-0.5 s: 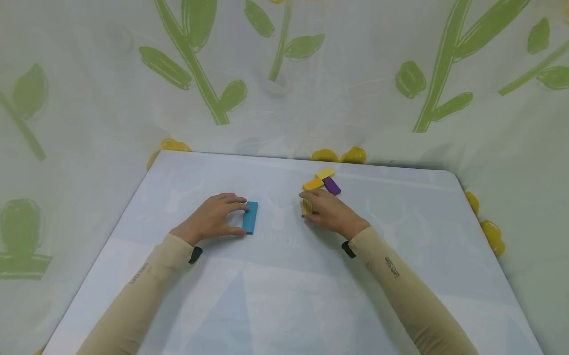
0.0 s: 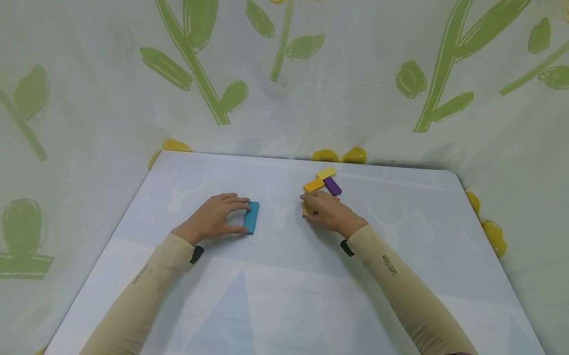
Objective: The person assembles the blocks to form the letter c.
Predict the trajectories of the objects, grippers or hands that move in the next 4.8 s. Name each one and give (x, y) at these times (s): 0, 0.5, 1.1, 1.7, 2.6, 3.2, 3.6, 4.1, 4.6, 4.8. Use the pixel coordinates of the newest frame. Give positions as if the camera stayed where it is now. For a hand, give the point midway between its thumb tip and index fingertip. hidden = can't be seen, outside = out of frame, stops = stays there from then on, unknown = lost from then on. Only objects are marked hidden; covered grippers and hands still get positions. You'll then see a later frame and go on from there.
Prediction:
striped light wooden block: (308, 208) (303, 208) (298, 209) (294, 210) (288, 206) (268, 197) (263, 192) stops
right hand: (301, 209) (298, 209) (295, 212) (292, 212) (285, 209) (266, 198) (258, 194) stops

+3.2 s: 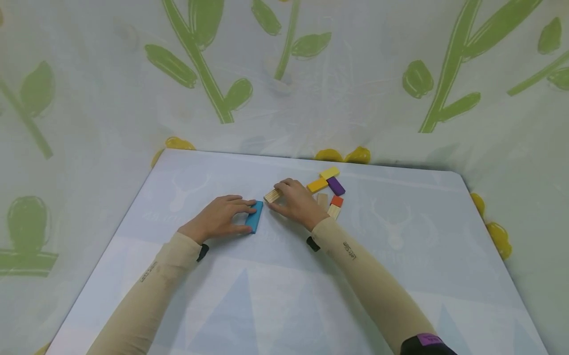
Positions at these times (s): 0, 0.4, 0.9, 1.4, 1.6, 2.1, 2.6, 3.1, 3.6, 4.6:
right hand: (269, 198) (262, 194) (262, 195) (262, 195) (263, 195) (263, 195) (264, 196) (267, 198) (281, 198) (315, 206)

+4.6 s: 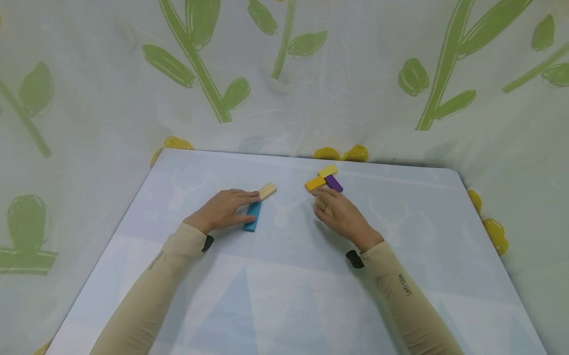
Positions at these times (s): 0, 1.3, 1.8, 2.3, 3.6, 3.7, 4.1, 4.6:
plain tan wooden block: (321, 204) (320, 202) (319, 202) (318, 203) (296, 219) stops
right hand: (312, 204) (314, 202) (313, 203) (312, 205) (290, 221) stops

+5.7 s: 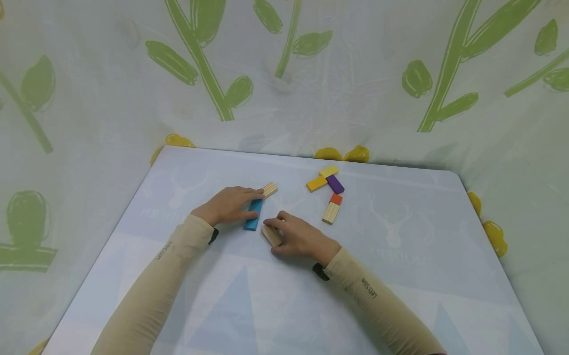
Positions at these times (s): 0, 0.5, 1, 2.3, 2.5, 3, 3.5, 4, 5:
plain tan wooden block: (271, 235) (269, 236) (265, 239) (259, 244) stops
right hand: (266, 238) (265, 239) (261, 242) (258, 248) (257, 248) (257, 247) (257, 247) (256, 247) (261, 240)

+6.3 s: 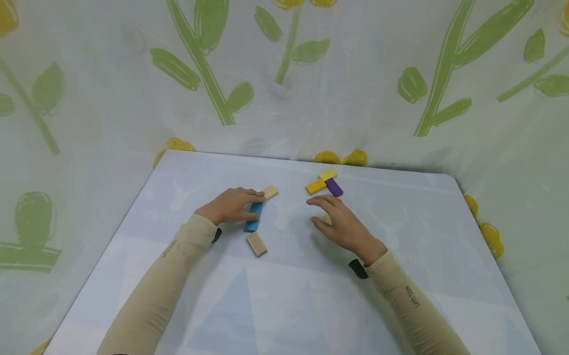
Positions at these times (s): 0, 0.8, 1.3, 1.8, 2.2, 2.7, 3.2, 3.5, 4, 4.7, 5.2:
orange-yellow rectangular block: (316, 186) (316, 186) (316, 186) (316, 186) (314, 188) (313, 189) (312, 190) (310, 190) (298, 190) (289, 191) (287, 191)
right hand: (308, 213) (313, 191) (310, 185) (310, 185) (311, 186) (310, 189) (310, 190) (307, 189) (295, 191) (285, 192) (283, 192)

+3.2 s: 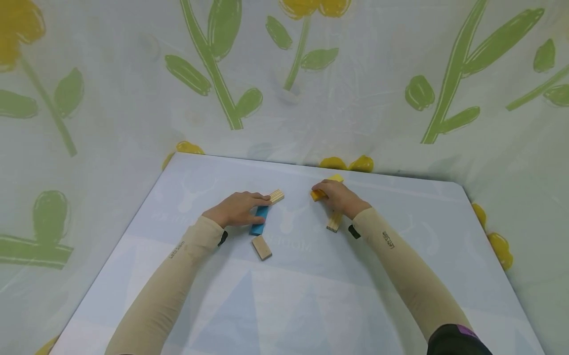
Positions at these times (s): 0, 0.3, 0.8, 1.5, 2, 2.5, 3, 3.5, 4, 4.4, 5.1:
orange-yellow rectangular block: (318, 194) (316, 194) (304, 194) (295, 195) stops
right hand: (316, 195) (313, 193) (301, 195) (291, 196) stops

